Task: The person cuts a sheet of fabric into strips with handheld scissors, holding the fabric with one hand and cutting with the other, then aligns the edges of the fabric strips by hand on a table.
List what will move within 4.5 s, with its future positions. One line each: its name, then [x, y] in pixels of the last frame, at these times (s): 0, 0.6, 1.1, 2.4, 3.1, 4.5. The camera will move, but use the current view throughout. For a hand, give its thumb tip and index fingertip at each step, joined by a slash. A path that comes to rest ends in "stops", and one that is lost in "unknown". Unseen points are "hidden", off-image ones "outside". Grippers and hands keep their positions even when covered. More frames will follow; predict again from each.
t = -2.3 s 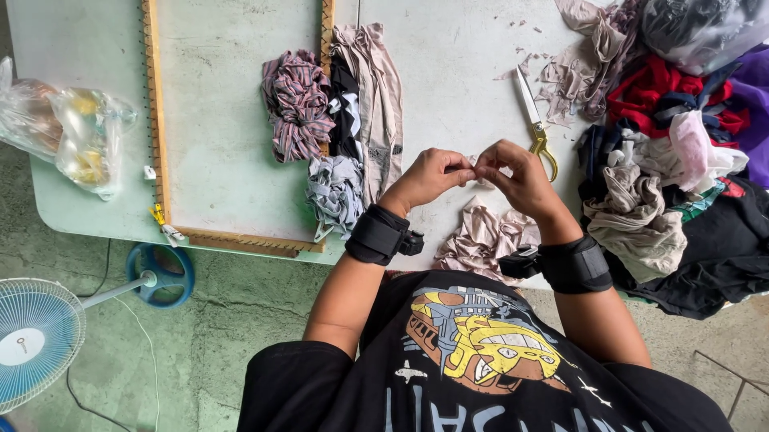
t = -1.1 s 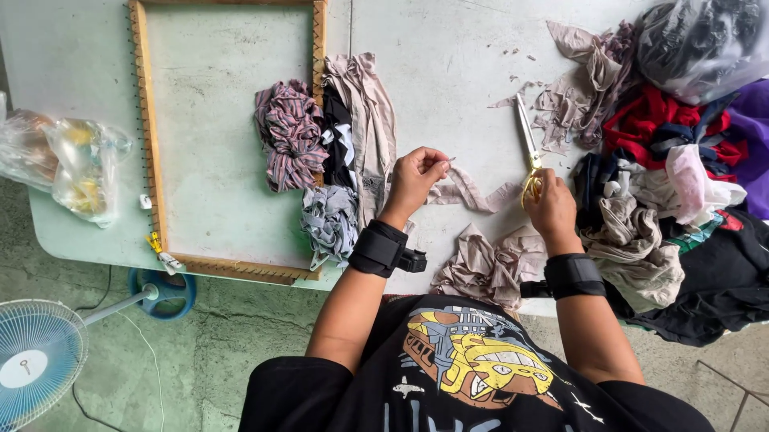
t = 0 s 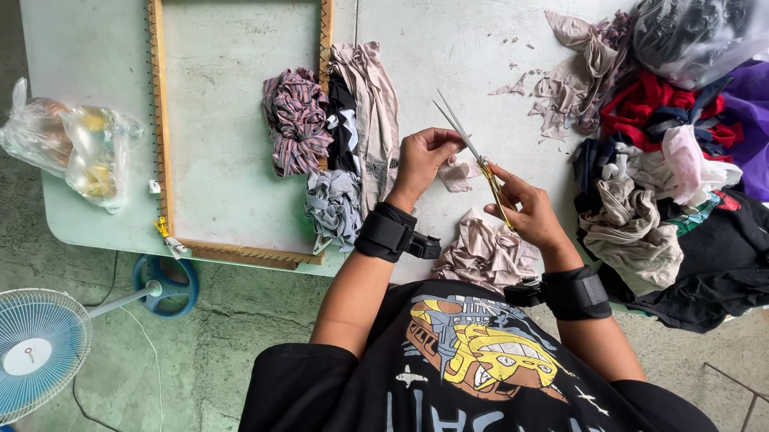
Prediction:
gold-handled scissors: [479, 162] [509, 127] [510, 112] [506, 154] [526, 155] [531, 153]
beige fabric strip: [458, 173] [474, 167] [477, 166] [471, 173] [461, 186] [461, 186]
beige fabric strip: hidden hidden hidden hidden [392, 185] [426, 154]
left hand: [458, 143]/[460, 139] [464, 153]/[479, 141] [477, 165]/[491, 147] [463, 151]/[461, 147] [441, 182]/[424, 152] [421, 125]/[414, 126]
right hand: [484, 211]/[491, 164] [489, 178]/[502, 141] [484, 159]/[505, 121] [494, 195]/[513, 166] [531, 195]/[533, 162] [536, 196]/[545, 180]

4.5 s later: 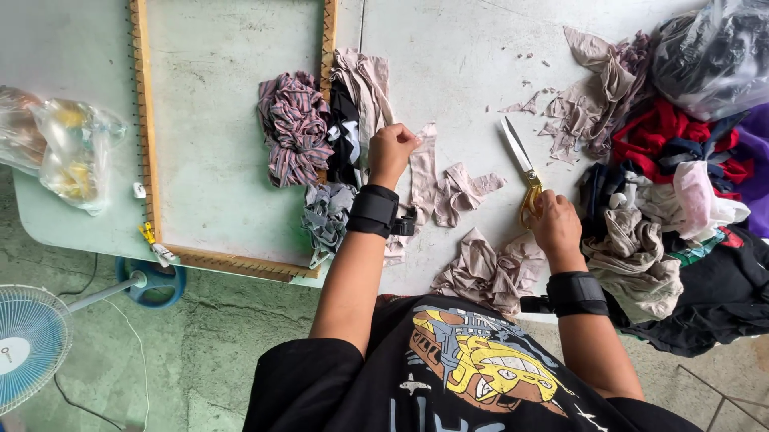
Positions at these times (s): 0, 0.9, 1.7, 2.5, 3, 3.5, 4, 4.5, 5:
gold-handled scissors: [529, 174] [463, 157] [493, 149] [496, 229] [491, 232] [487, 228] [486, 230] [505, 183] [514, 149]
beige fabric strip: [422, 172] [425, 205] [462, 205] [430, 184] [433, 180] [434, 179] [437, 181] [452, 187] [465, 191]
left hand: [418, 141]/[410, 142] [449, 196]/[444, 196] [467, 215]/[462, 195] [436, 197]/[443, 168] [444, 211]/[449, 190] [441, 205]/[448, 190] [449, 205]/[452, 191] [456, 199]/[462, 186] [460, 194]/[472, 183]
right hand: [531, 218]/[541, 203] [466, 203]/[477, 159] [494, 200]/[504, 158] [519, 267]/[505, 235] [521, 270]/[497, 240] [512, 266]/[495, 236] [514, 265]/[486, 238] [506, 231]/[496, 192] [479, 198]/[505, 156]

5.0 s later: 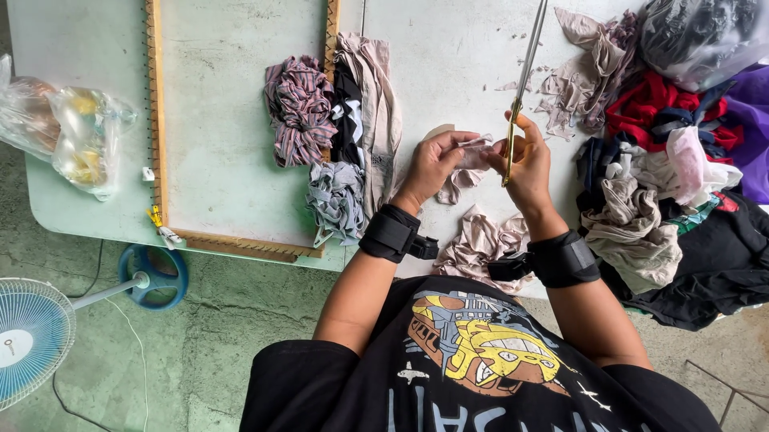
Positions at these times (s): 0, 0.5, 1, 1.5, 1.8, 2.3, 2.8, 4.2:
gold-handled scissors: [518, 103] [511, 111] [524, 101] [535, 96] [525, 104] [527, 100] [534, 108] [502, 157]
beige fabric strip: [470, 149] [459, 152] [474, 155] [480, 152] [477, 154] [479, 167] [482, 157] [480, 131]
left hand: [465, 151]/[477, 139] [460, 137]/[452, 130] [481, 148]/[485, 146] [485, 155]/[489, 149] [481, 157]/[482, 152] [482, 161]/[477, 157] [481, 144]/[477, 145] [481, 118]/[480, 118]
right hand: [484, 154]/[508, 113] [486, 162]/[513, 118] [487, 151]/[515, 105] [493, 146]/[526, 102] [488, 157]/[515, 107] [492, 153]/[520, 110] [503, 155]/[526, 121] [495, 199]/[510, 168]

